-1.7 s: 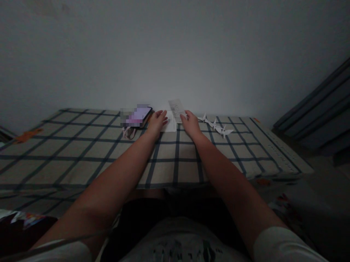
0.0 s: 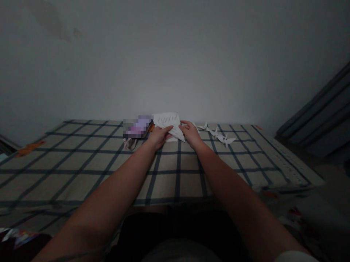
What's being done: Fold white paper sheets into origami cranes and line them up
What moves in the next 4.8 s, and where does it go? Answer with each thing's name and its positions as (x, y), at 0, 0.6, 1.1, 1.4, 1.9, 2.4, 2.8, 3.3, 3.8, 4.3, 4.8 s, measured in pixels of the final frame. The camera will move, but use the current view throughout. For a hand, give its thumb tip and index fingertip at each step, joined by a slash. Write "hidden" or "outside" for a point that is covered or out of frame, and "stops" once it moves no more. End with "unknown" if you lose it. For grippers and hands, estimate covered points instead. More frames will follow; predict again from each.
left hand: (173, 128)/(172, 122) (173, 128)/(172, 123) (174, 128)/(173, 123) (173, 128)/(173, 123) (173, 128)/(173, 124) (173, 127)/(173, 124) (171, 124)/(172, 124) (168, 122)/(168, 125) (168, 121)/(166, 124) (163, 119)/(164, 122) (172, 123)/(172, 125)

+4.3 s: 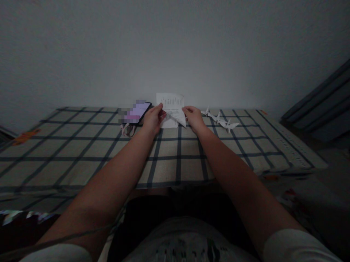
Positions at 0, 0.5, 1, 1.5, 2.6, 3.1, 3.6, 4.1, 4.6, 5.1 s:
white printed paper sheet: (173, 108) (173, 107) (170, 106) (168, 104) (167, 104) (164, 101) (163, 100) (162, 100) (160, 98) (159, 98)
left hand: (161, 104)/(162, 107) (171, 107)/(171, 110) (172, 110)/(170, 111) (171, 109)/(170, 110) (175, 114)/(173, 116) (173, 112)/(170, 114) stops
right hand: (182, 108)/(181, 110) (183, 108)/(181, 110) (182, 105)/(178, 109) (179, 110)/(178, 111) (178, 111)/(176, 114) stops

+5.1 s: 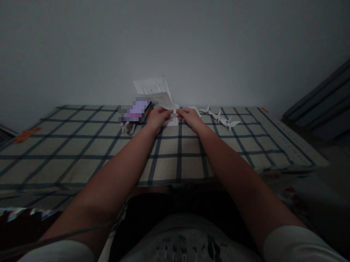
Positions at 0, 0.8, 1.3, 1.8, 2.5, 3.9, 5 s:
white printed paper sheet: (158, 95) (158, 98) (170, 104) (170, 106) (170, 105) (172, 105) (174, 102)
left hand: (173, 111)/(170, 112) (169, 106)/(167, 109) (177, 114)/(176, 113) (172, 107)/(172, 108) (173, 108)/(172, 109) (162, 99)/(163, 105) (175, 111)/(173, 114)
right hand: (177, 110)/(176, 115) (175, 116)/(174, 118) (179, 105)/(179, 109) (178, 106)/(177, 110) (179, 107)/(178, 110) (181, 106)/(180, 109) (184, 103)/(183, 107)

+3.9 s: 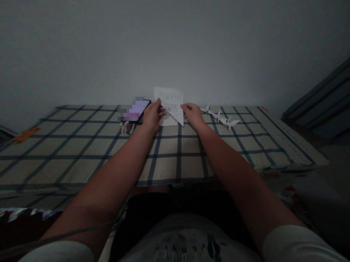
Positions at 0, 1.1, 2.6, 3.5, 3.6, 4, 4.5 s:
white printed paper sheet: (171, 105) (173, 102) (171, 94) (174, 94) (173, 94) (166, 99) (158, 97)
left hand: (161, 99)/(163, 104) (175, 110)/(173, 113) (176, 111)/(173, 112) (179, 117)/(176, 115) (179, 118)/(176, 115) (171, 105)/(168, 110) (164, 102)/(160, 110)
right hand: (181, 105)/(180, 109) (183, 102)/(183, 107) (176, 110)/(175, 112) (177, 109)/(177, 112) (177, 109)/(177, 112) (174, 113)/(175, 117) (171, 116)/(172, 121)

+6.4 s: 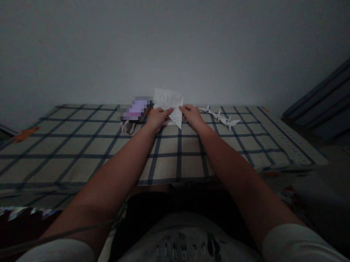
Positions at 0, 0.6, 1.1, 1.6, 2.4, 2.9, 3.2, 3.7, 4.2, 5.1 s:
white printed paper sheet: (171, 106) (172, 106) (173, 105) (173, 105) (175, 103) (171, 101) (169, 99) (169, 97) (172, 98) (174, 105)
left hand: (174, 110)/(173, 110) (162, 102)/(160, 104) (162, 99)/(164, 105) (165, 102)/(166, 106) (175, 112)/(173, 114) (172, 111)/(171, 114) (172, 111)/(171, 112) (174, 110)/(171, 113) (175, 110)/(173, 114) (167, 105)/(165, 107)

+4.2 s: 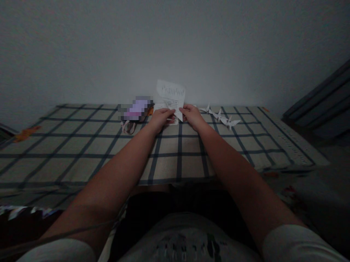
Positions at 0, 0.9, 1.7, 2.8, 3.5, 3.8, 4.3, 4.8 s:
white printed paper sheet: (172, 98) (174, 105) (173, 106) (174, 102) (173, 106) (172, 106) (174, 102) (175, 100)
left hand: (175, 110)/(173, 114) (168, 105)/(166, 107) (161, 101)/(159, 103) (164, 106)/(164, 99) (160, 104)/(163, 103) (158, 105)/(162, 103) (168, 107)/(168, 105) (170, 106)/(167, 102)
right hand: (179, 108)/(179, 110) (183, 105)/(182, 108) (183, 105)/(183, 110) (183, 103)/(184, 99) (183, 105)/(181, 104) (183, 105)/(181, 104) (181, 104)/(181, 101) (185, 99)/(185, 100)

